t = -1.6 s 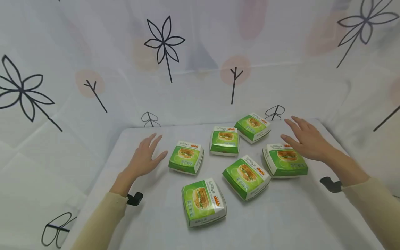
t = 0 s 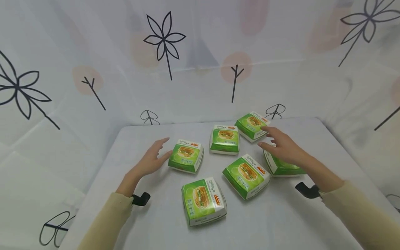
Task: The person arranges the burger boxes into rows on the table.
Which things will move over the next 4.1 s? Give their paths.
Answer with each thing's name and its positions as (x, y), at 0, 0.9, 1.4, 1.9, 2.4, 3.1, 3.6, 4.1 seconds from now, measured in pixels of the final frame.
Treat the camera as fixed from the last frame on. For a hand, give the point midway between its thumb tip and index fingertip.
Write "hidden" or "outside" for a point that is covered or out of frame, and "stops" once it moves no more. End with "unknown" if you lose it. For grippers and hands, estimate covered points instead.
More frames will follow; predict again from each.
left hand: (175, 145) (178, 147) (179, 148) (179, 149) (181, 149) (182, 152) (181, 151) (178, 150)
right hand: (265, 136) (241, 144) (228, 145) (215, 148) (207, 149) (201, 148) (201, 153) (203, 150)

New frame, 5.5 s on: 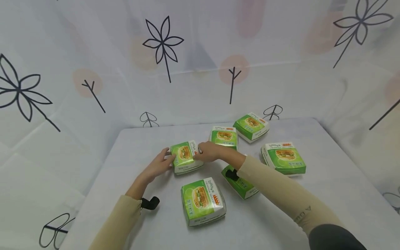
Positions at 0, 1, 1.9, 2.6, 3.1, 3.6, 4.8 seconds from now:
right hand: (203, 158) (200, 147) (201, 150) (201, 152) (200, 155) (201, 150) (200, 158)

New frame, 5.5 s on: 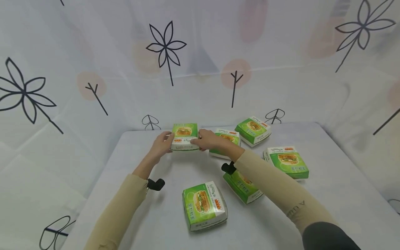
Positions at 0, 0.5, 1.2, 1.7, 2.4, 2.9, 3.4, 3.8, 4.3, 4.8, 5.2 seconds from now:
green and white burger box: (204, 206) (204, 206) (204, 206) (204, 206) (204, 206) (204, 206) (204, 206) (204, 206) (200, 204) (196, 203) (197, 202)
left hand: (177, 133) (177, 129) (179, 129) (179, 132) (180, 132) (172, 138) (184, 168) (193, 183) (196, 185) (194, 183) (192, 189)
right hand: (199, 142) (198, 136) (199, 135) (200, 138) (201, 139) (203, 134) (210, 157) (212, 176) (212, 186) (211, 189) (212, 191)

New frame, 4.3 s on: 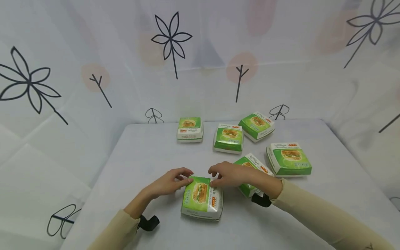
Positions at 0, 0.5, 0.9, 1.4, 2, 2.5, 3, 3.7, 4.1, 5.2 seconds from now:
green and white burger box: (202, 198) (199, 197) (200, 195) (200, 194) (200, 191) (199, 190) (199, 188) (196, 179) (192, 171) (185, 163)
left hand: (199, 179) (197, 177) (195, 183) (193, 183) (193, 180) (193, 178) (192, 176) (189, 167) (185, 159) (180, 152)
right hand: (215, 181) (214, 183) (215, 185) (214, 183) (215, 186) (216, 187) (215, 184) (211, 176) (207, 168) (201, 160)

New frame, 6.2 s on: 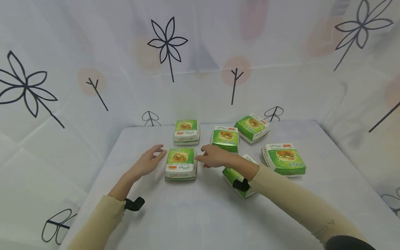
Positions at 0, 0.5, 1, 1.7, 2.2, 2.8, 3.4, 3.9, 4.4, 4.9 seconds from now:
left hand: (170, 149) (185, 145) (203, 140) (219, 133) (221, 134) (220, 139) (220, 137) (218, 138) (217, 136) (222, 142)

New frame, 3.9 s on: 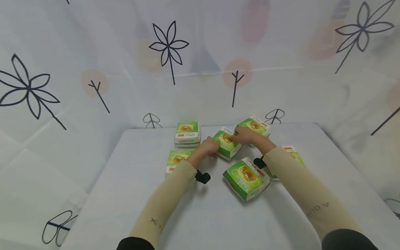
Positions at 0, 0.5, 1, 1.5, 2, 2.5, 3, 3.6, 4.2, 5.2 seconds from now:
green and white burger box: (227, 143) (228, 143) (227, 145) (226, 145) (226, 145) (226, 144) (227, 144) (228, 143) (228, 134) (228, 133)
left hand: (219, 140) (218, 138) (223, 144) (221, 144) (219, 140) (221, 139) (220, 141) (223, 142) (224, 134) (222, 130)

